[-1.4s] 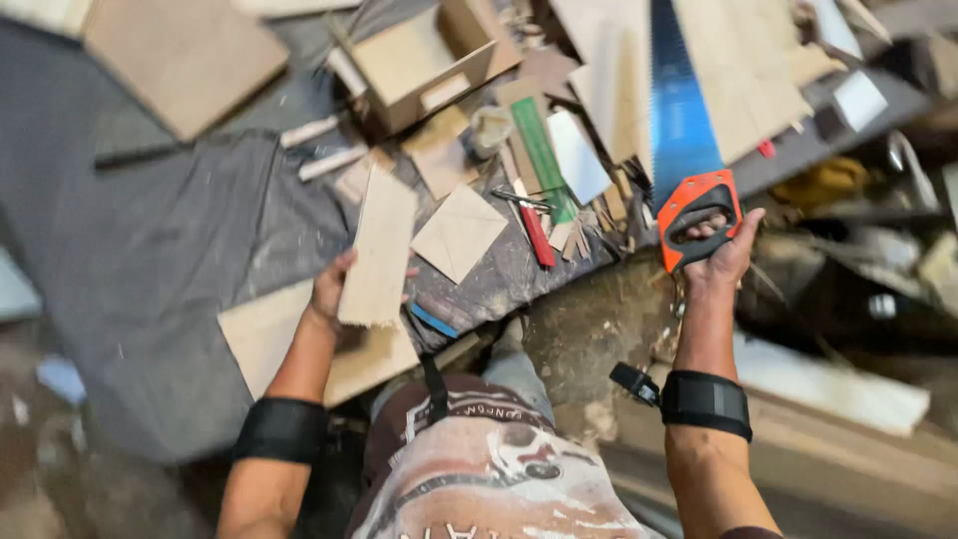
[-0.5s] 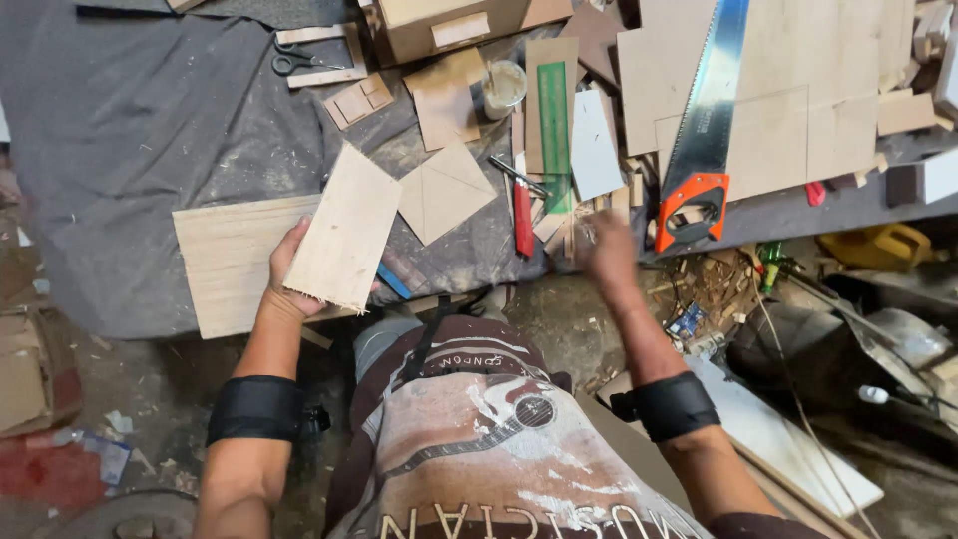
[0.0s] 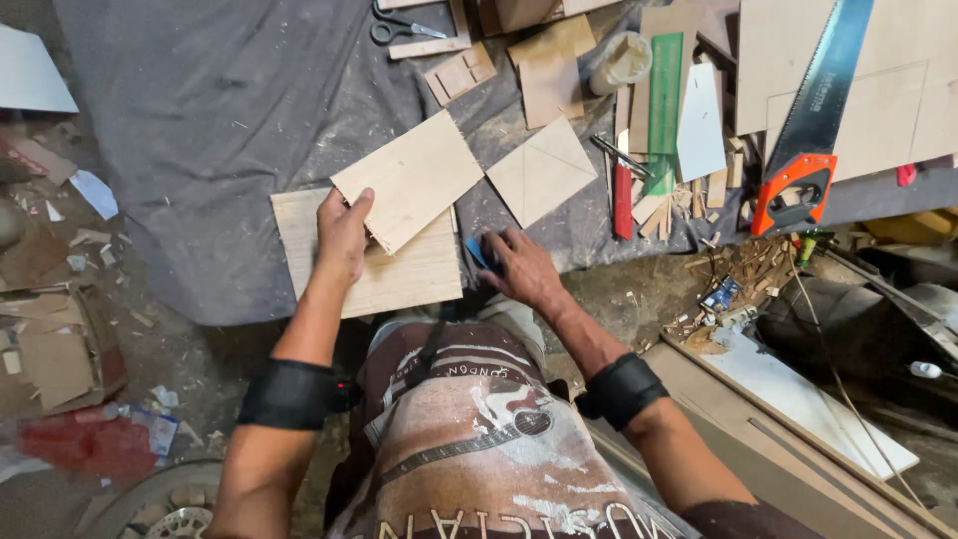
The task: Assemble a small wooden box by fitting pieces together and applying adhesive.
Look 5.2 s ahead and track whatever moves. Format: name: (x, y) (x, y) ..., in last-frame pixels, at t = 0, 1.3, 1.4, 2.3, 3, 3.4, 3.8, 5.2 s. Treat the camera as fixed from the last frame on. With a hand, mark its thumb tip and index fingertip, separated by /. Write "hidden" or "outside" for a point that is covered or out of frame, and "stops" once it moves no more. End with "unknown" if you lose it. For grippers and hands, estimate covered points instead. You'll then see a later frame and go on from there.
small rectangular plywood panel: (407, 181) (470, 195) (463, 200) (465, 191) (433, 215) (458, 196) (465, 183) (459, 193)
blue and brown sanding block: (482, 253) (518, 146) (491, 168) (510, 154) (546, 207) (496, 148) (527, 147) (505, 113)
left hand: (370, 194)/(370, 180) (460, 209)/(463, 187) (462, 207)/(465, 185) (455, 201)/(459, 176) (441, 205)/(421, 180) (463, 194)/(461, 162) (457, 169)/(461, 142) (464, 176)/(473, 138)
right hand: (484, 275)/(485, 238) (527, 185)/(508, 145) (514, 194)/(489, 161) (516, 167)/(514, 151) (547, 200)/(546, 199) (492, 182)/(497, 136) (504, 171)/(513, 128) (496, 157)/(497, 103)

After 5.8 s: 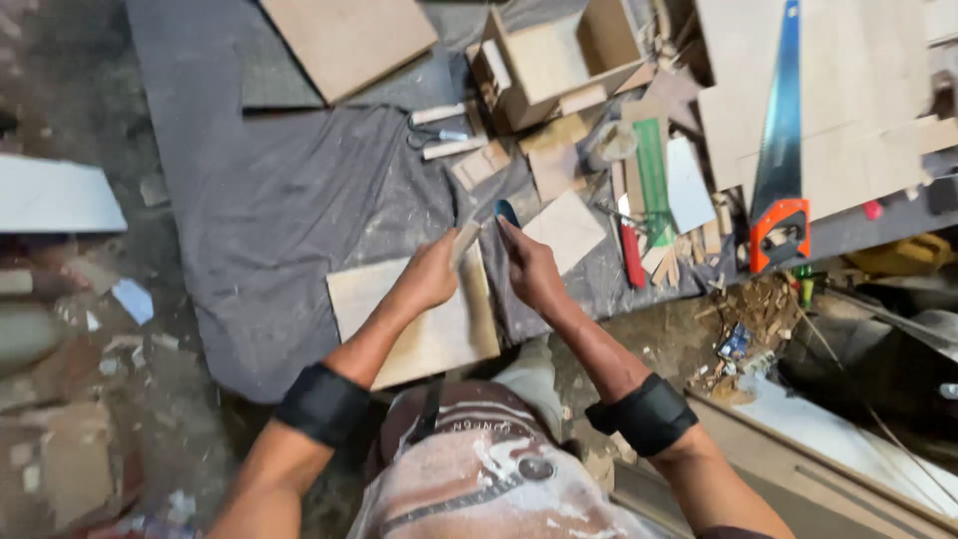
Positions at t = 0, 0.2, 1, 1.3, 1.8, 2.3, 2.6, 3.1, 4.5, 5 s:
small rectangular plywood panel: (458, 252) (463, 261) (459, 298) (451, 289) (453, 286) (385, 292) stops
blue and brown sanding block: (507, 219) (486, 238) (483, 284) (472, 259) (473, 260) (479, 324) (440, 341) (459, 347) (443, 361) (440, 352)
left hand: (447, 262)/(457, 226) (461, 271)/(459, 241) (443, 318)/(459, 284) (442, 311)/(454, 277) (442, 304)/(454, 273) (385, 278)/(349, 245) (382, 292)/(364, 266) (385, 292)/(363, 277) (387, 292)/(379, 277) (386, 290)/(377, 275)
right hand: (517, 249)/(501, 214) (479, 259)/(479, 232) (481, 279)/(473, 271) (480, 280)/(472, 265) (484, 289)/(473, 263) (481, 342)/(477, 309) (444, 345)/(447, 330) (451, 357)/(465, 344) (450, 367)/(429, 342) (449, 379)/(431, 343)

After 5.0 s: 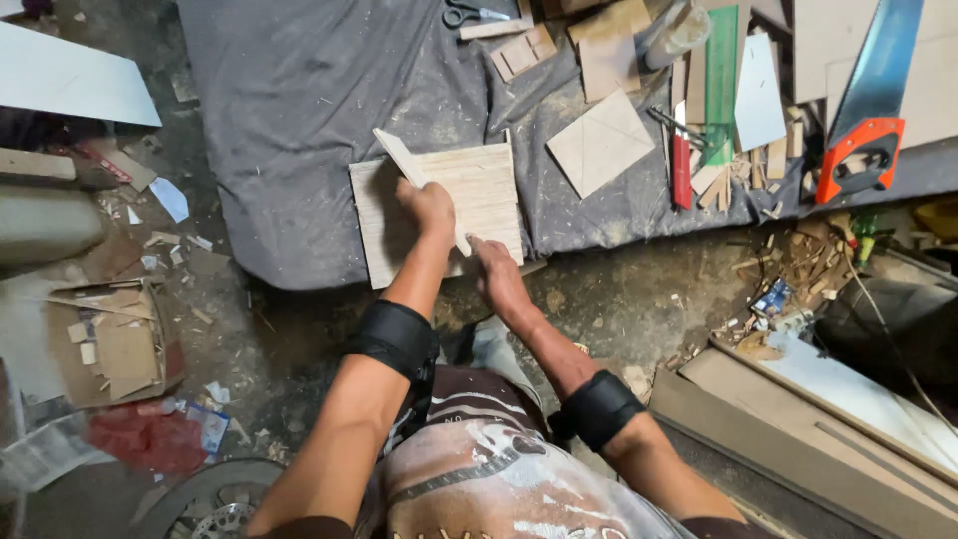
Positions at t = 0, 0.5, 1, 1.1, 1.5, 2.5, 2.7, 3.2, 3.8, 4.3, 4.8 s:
small rectangular plywood panel: (422, 190) (414, 197) (416, 224) (416, 231) (419, 224) (420, 222) (421, 237) (435, 240) (465, 216) (475, 227) (469, 191)
blue and brown sanding block: (479, 252) (471, 252) (504, 205) (489, 213) (491, 226) (510, 215) (525, 225) (507, 248) (548, 197) (539, 196) (518, 205)
left hand: (425, 191)/(416, 175) (421, 185)/(383, 175) (452, 229)/(459, 224) (450, 232)/(461, 225) (453, 231)/(464, 220) (457, 228)/(467, 218) (456, 235)/(460, 233) (460, 247)/(459, 242) (466, 213)/(471, 189) (481, 205)/(488, 181) (465, 160)/(465, 138)
right hand: (485, 281)/(471, 240) (464, 262)/(466, 226) (500, 222)/(497, 201) (500, 229)/(495, 202) (499, 242)/(495, 217) (508, 231)/(495, 202) (533, 226)/(532, 205) (525, 262)/(493, 239) (550, 224)/(552, 183) (565, 218)/(572, 168) (507, 214)/(509, 184)

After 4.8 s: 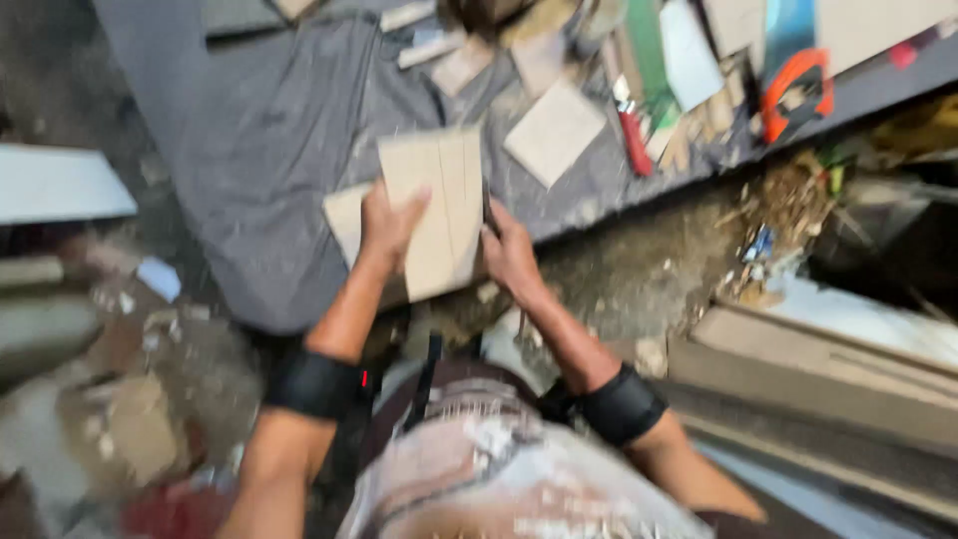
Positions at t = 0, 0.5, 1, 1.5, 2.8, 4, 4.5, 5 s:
small rectangular plywood panel: (437, 210) (428, 225) (533, 286) (563, 155) outside outside stops
blue and brown sanding block: (489, 213) (544, 178) stops
left hand: (427, 181)/(423, 161) (411, 186)/(417, 176) (483, 279)/(489, 260) (469, 147)/(490, 166) outside outside stops
right hand: (479, 223)/(475, 195) (542, 217)/(569, 176) (604, 254)/(606, 235) (651, 141)/(643, 151) outside outside outside outside

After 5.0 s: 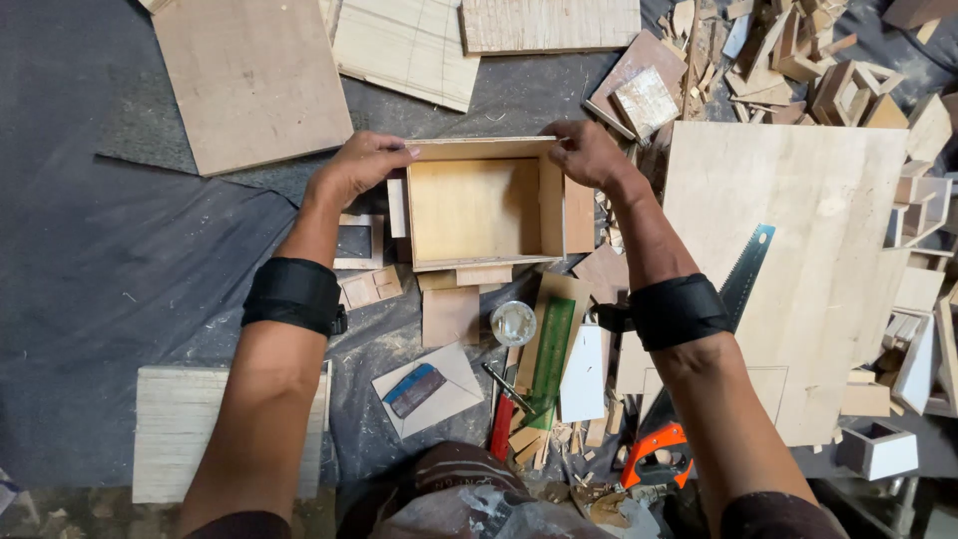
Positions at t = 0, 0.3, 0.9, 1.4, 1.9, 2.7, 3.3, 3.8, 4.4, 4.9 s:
right hand: (556, 151)/(547, 133) (555, 152)/(548, 132) (552, 148)/(542, 132) (550, 148)/(545, 134) (555, 125)/(546, 133) (543, 143)/(544, 136) (540, 148)/(542, 140) (550, 139)/(551, 138) stops

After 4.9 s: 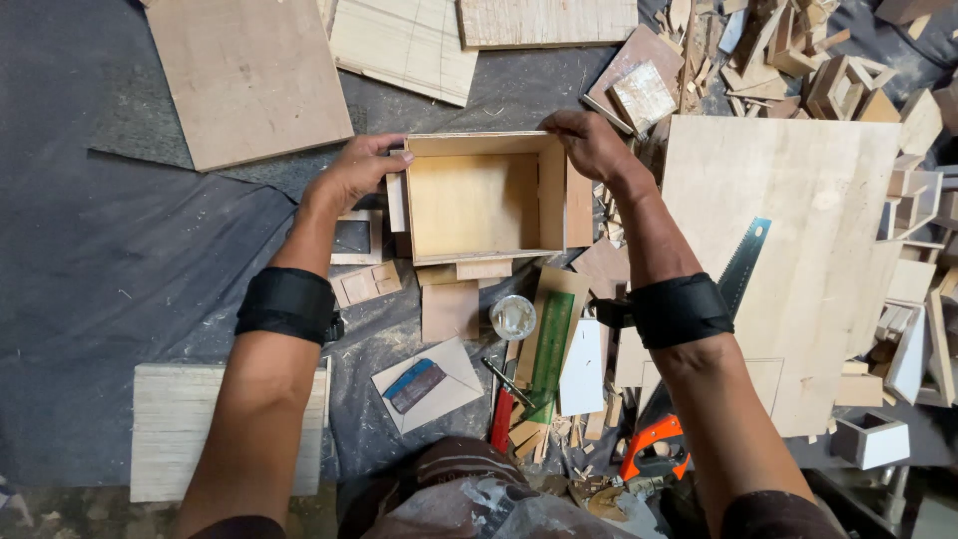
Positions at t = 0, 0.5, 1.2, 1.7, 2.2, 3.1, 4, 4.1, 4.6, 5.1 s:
small rectangular plywood panel: (481, 142) (480, 145) (481, 143) (485, 142) (484, 142) (487, 140) (485, 146) (488, 147) (529, 172) (494, 449)
left hand: (412, 157)/(413, 141) (414, 159)/(415, 143) (415, 154)/(411, 142) (411, 155)/(408, 140) (410, 155)/(406, 141) (411, 154)/(408, 139) (372, 138)/(388, 144) (363, 148)/(378, 153) (330, 232)/(328, 206) outside/(379, 517)
right hand: (555, 133)/(543, 126) (541, 143)/(534, 132) (541, 138)/(530, 130) (586, 118)/(570, 107) (570, 134)/(551, 129) (573, 131)/(558, 128) (507, 160)/(495, 126) (514, 146)/(498, 139) (590, 174)/(575, 155) (417, 375)/(420, 347)

